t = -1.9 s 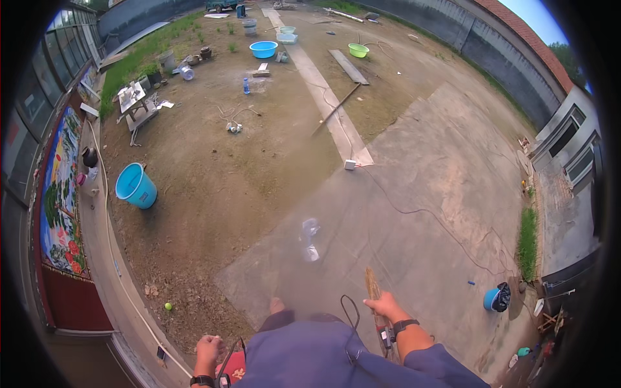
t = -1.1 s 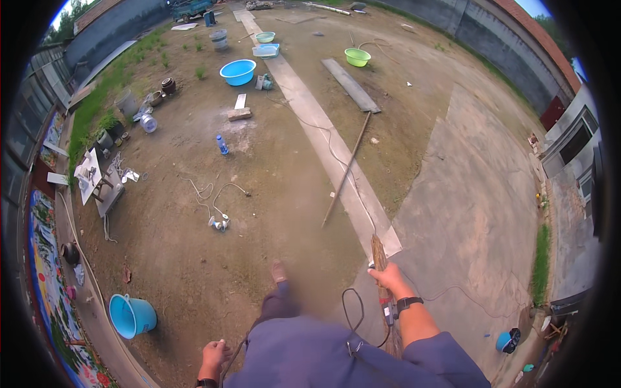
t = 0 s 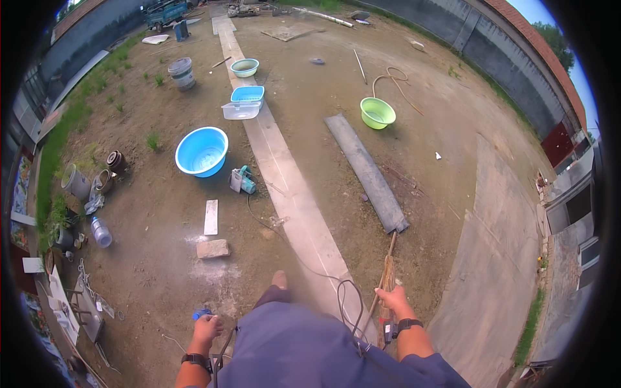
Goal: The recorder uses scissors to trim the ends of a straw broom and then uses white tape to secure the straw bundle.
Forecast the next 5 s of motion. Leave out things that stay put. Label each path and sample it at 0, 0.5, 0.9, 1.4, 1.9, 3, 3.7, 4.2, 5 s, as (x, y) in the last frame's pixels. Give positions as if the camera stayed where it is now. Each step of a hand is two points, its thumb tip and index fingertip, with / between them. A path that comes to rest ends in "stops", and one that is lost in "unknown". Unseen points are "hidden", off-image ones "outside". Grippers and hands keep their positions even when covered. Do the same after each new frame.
short straw hand broom: (386, 307) (388, 208) (367, 111) (353, 76) (309, 24) outside outside outside (223, 4)
left hand: (217, 314)/(220, 318) (237, 178)/(236, 183) (252, 127)/(251, 133) (256, 67)/(255, 71) (251, 55)/(250, 58) (232, 28)/(233, 29) (215, 20)/(215, 21) (206, 20)/(207, 22) (195, 15)/(195, 16)
right hand: (379, 287)/(384, 288) (382, 192)/(386, 201) (358, 102)/(364, 107) (346, 72)/(350, 75) (302, 21)/(305, 23) outside outside outside (221, 4)/(223, 4)

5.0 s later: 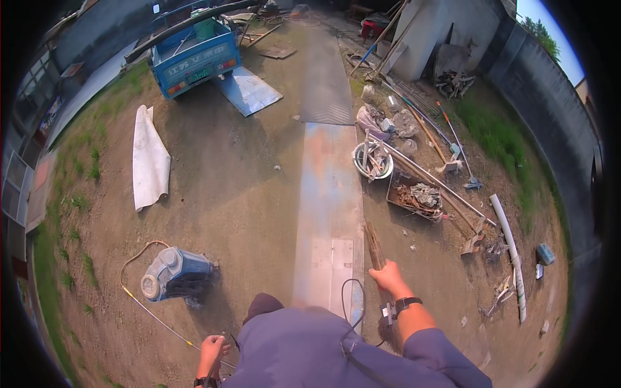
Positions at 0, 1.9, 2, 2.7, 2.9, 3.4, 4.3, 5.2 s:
short straw hand broom: (382, 286) (351, 55) (352, 54) (349, 29) (350, 28) (348, 14) (351, 12) (354, 6)
left hand: (222, 334)/(224, 335) (276, 45)/(276, 46) (277, 44)/(277, 46) (293, 28)/(292, 29) (299, 18)/(298, 19) (301, 15)/(301, 16) (314, 6)/(313, 8) (340, 1)/(339, 2)
right hand: (371, 268)/(379, 269) (349, 53)/(350, 55) (349, 53)/(350, 55) (347, 27)/(348, 30) (348, 26)/(349, 29) (346, 13)/(347, 15) (350, 11)/(351, 14) (357, 7)/(357, 8)

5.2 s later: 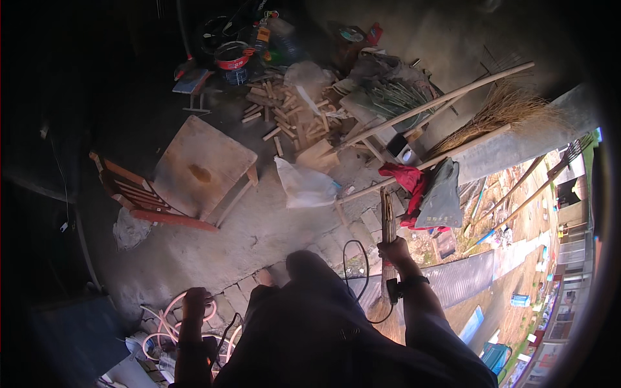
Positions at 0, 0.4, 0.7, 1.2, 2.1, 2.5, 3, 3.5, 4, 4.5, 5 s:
short straw hand broom: (389, 257) (392, 234) (400, 206) (402, 189) (369, 109) (343, 87) (325, 73) (300, 83) (299, 102) (282, 93) (273, 85)
left hand: (202, 288)/(206, 290) (210, 223)/(213, 227) (217, 192)/(218, 197) (248, 126)/(246, 132) (230, 84)/(228, 91) (214, 66)/(212, 72) (229, 46)/(227, 51) (252, 39)/(251, 42) (261, 33)/(260, 36) (289, 33)/(288, 34) (318, 35)/(320, 35)
right hand: (380, 242)/(381, 245) (384, 223)/(387, 225) (393, 190)/(395, 196) (397, 179)/(400, 182) (364, 103)/(364, 107) (338, 81)/(342, 87) (320, 67)/(324, 72) (303, 80)/(304, 82) (298, 99)/(299, 101) (287, 91)/(285, 94) (276, 86)/(274, 87)

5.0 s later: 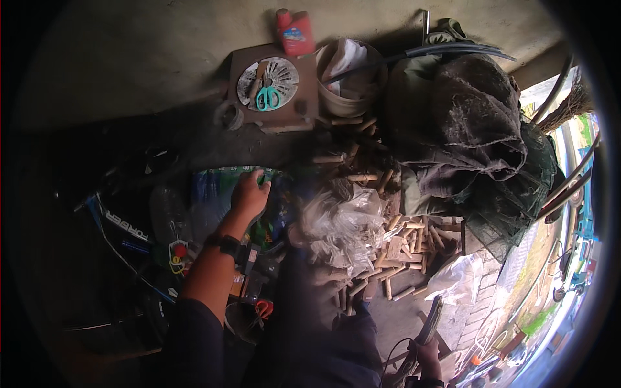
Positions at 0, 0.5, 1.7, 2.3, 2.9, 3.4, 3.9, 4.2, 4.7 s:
short straw hand broom: (418, 349) (404, 345) (409, 335) outside outside outside hidden hidden hidden
teal-handled scissors: (267, 93) (267, 93) (287, 148) (396, 293) (476, 331) (515, 340) hidden hidden hidden
left hand: (268, 181)/(261, 170) (278, 130)/(271, 113) (287, 162)/(284, 154) (376, 286)/(381, 283) (469, 328)/(471, 326) (509, 331)/(508, 333) (541, 353)/(538, 360) (543, 341)/(541, 347) (556, 335)/(553, 332)
right hand: (410, 340)/(414, 342) (399, 336)/(404, 335) (401, 327)/(412, 319) (435, 378)/(432, 380) outside (492, 387)/(490, 386) unknown

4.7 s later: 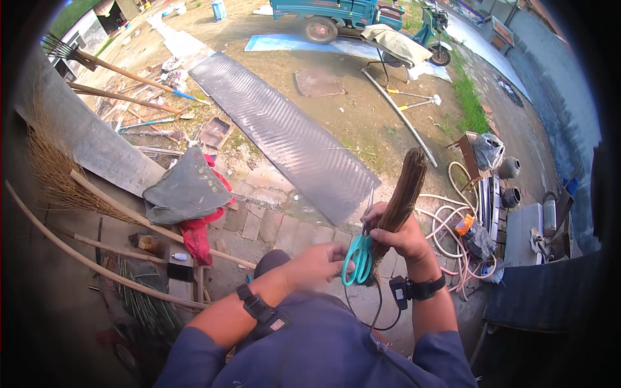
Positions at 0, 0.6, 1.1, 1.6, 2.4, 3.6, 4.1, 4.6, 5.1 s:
short straw hand broom: (387, 228) (325, 92) (303, 70) (277, 50) (241, 30) (206, 24) (205, 22) stops
teal-handled scissors: (362, 248) (273, 124) (247, 109) (246, 69) (218, 47) (193, 34) (194, 36) (192, 38) (191, 32)
left hand: (354, 261)/(354, 254) (281, 131)/(281, 132) (250, 115)/(241, 111) (247, 74)/(242, 72) (220, 48)/(216, 50) (197, 32)/(194, 37) (196, 35)/(195, 37) (195, 36)/(194, 40) (193, 30)/(190, 34)
right hand: (373, 234)/(369, 218) (312, 93)/(313, 89) (291, 72)/(298, 72) (269, 52)/(272, 52) (233, 34)/(234, 34) (202, 27)/(202, 28) stops

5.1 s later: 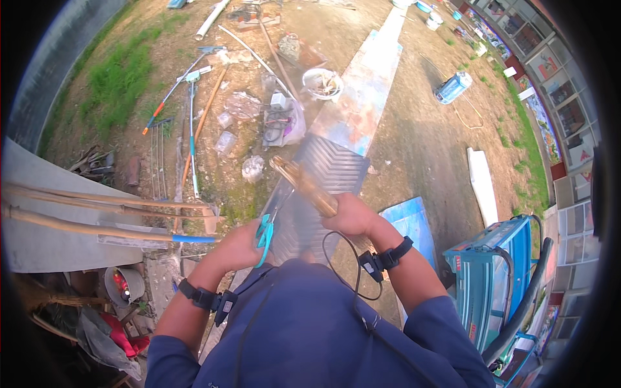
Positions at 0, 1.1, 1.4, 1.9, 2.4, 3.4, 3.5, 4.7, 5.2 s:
short straw hand broom: (343, 215) (344, 218) (344, 220) (345, 218) (347, 220) (338, 225) (340, 224) (328, 222) (318, 213)
teal-handled scissors: (268, 228) (267, 233) (266, 235) (264, 239) (260, 239) (255, 180) (251, 181) (268, 194) (266, 184)
left hand: (265, 247)/(264, 229) (262, 249)/(258, 240) (263, 248)/(256, 244) (261, 251)/(253, 246) (257, 259)/(259, 234) (284, 192)/(270, 183) (280, 189)/(268, 182) (302, 207)/(291, 188) (302, 197)/(289, 175)
right hand: (327, 220)/(328, 210) (328, 217)/(332, 209) (327, 219)/(330, 210) (327, 222)/(325, 212) (328, 223)/(326, 217) (320, 229)/(320, 220) (320, 228)/(320, 220) (310, 234)/(309, 205) (302, 222)/(306, 191)

